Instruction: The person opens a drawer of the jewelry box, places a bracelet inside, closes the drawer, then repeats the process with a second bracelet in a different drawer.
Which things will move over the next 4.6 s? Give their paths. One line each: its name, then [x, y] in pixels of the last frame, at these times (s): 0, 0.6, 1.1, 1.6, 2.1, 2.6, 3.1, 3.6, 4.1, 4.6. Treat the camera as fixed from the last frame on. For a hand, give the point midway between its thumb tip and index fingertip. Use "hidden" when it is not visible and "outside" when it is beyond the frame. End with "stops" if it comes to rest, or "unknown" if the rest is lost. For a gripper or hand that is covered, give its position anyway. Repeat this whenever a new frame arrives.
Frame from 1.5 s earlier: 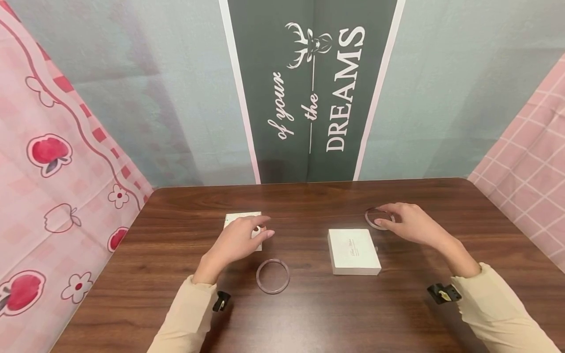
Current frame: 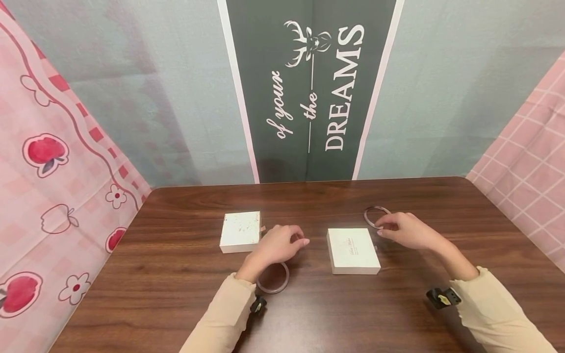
left hand: [312, 243] [327, 244] [333, 245] [336, 244] stops
right hand: [386, 232] [384, 236] [384, 240] [384, 240] [384, 242] [384, 242] [384, 243] [385, 243] [386, 245] [385, 248]

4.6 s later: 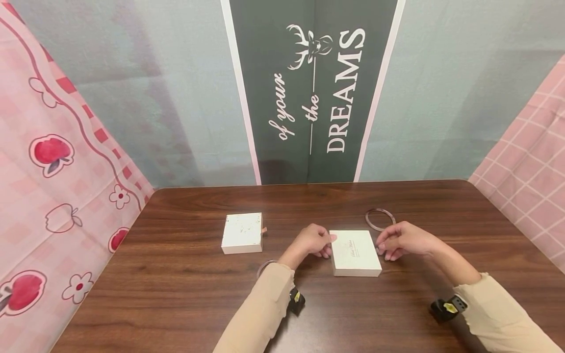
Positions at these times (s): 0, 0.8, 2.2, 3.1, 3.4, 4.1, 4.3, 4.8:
tan jewelry box drawer with black lining: hidden hidden [378, 251] [382, 252] [384, 252] [387, 252] stops
right hand: [387, 249] [386, 251] [391, 255] [399, 255] unknown

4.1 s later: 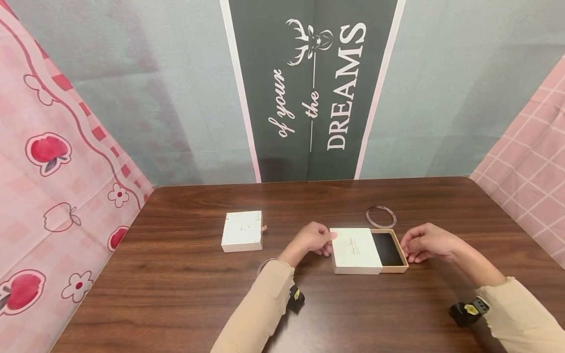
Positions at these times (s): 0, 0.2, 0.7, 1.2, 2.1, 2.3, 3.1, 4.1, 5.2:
right hand: [412, 252] [415, 252] [420, 252] [423, 252] [424, 252] [425, 252] [430, 253] [429, 249] [417, 224]

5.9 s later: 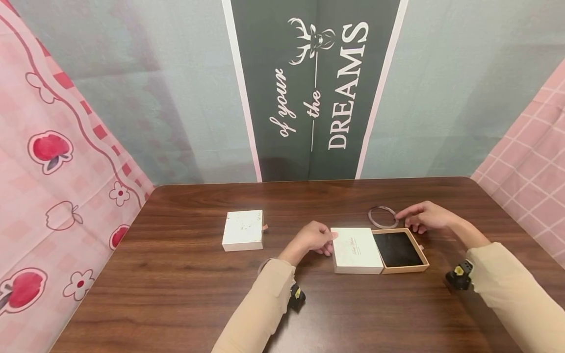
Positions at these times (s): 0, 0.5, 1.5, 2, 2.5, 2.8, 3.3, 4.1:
translucent pink bangle bracelet: [383, 217] [399, 222] [418, 230] [419, 230] [418, 230] [419, 229] [418, 231] [422, 233]
right hand: [412, 222] [425, 229] [447, 232] [440, 226] stops

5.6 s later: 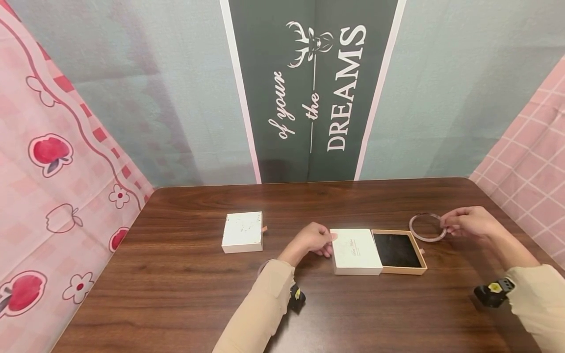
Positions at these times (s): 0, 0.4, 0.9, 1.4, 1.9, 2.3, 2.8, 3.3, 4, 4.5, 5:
translucent pink bangle bracelet: [427, 227] [429, 224] [428, 218] [424, 221] [416, 234] [411, 242] [407, 249] [403, 248] stops
right hand: [450, 224] [452, 219] [453, 213] [450, 215] [442, 229] [436, 236] [429, 244] stops

